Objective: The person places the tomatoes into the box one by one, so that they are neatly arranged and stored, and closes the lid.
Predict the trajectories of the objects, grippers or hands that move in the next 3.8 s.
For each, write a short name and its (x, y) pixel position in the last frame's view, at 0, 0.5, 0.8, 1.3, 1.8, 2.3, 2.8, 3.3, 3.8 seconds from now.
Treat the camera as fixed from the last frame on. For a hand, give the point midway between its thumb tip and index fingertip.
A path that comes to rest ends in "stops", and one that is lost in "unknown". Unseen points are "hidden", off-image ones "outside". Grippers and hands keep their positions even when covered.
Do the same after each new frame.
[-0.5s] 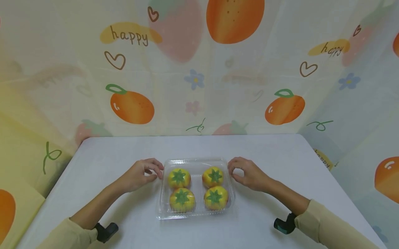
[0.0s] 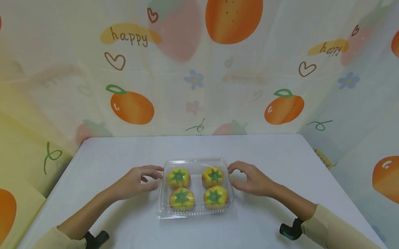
left hand: (158, 182) (158, 190) stops
right hand: (226, 178) (226, 183) stops

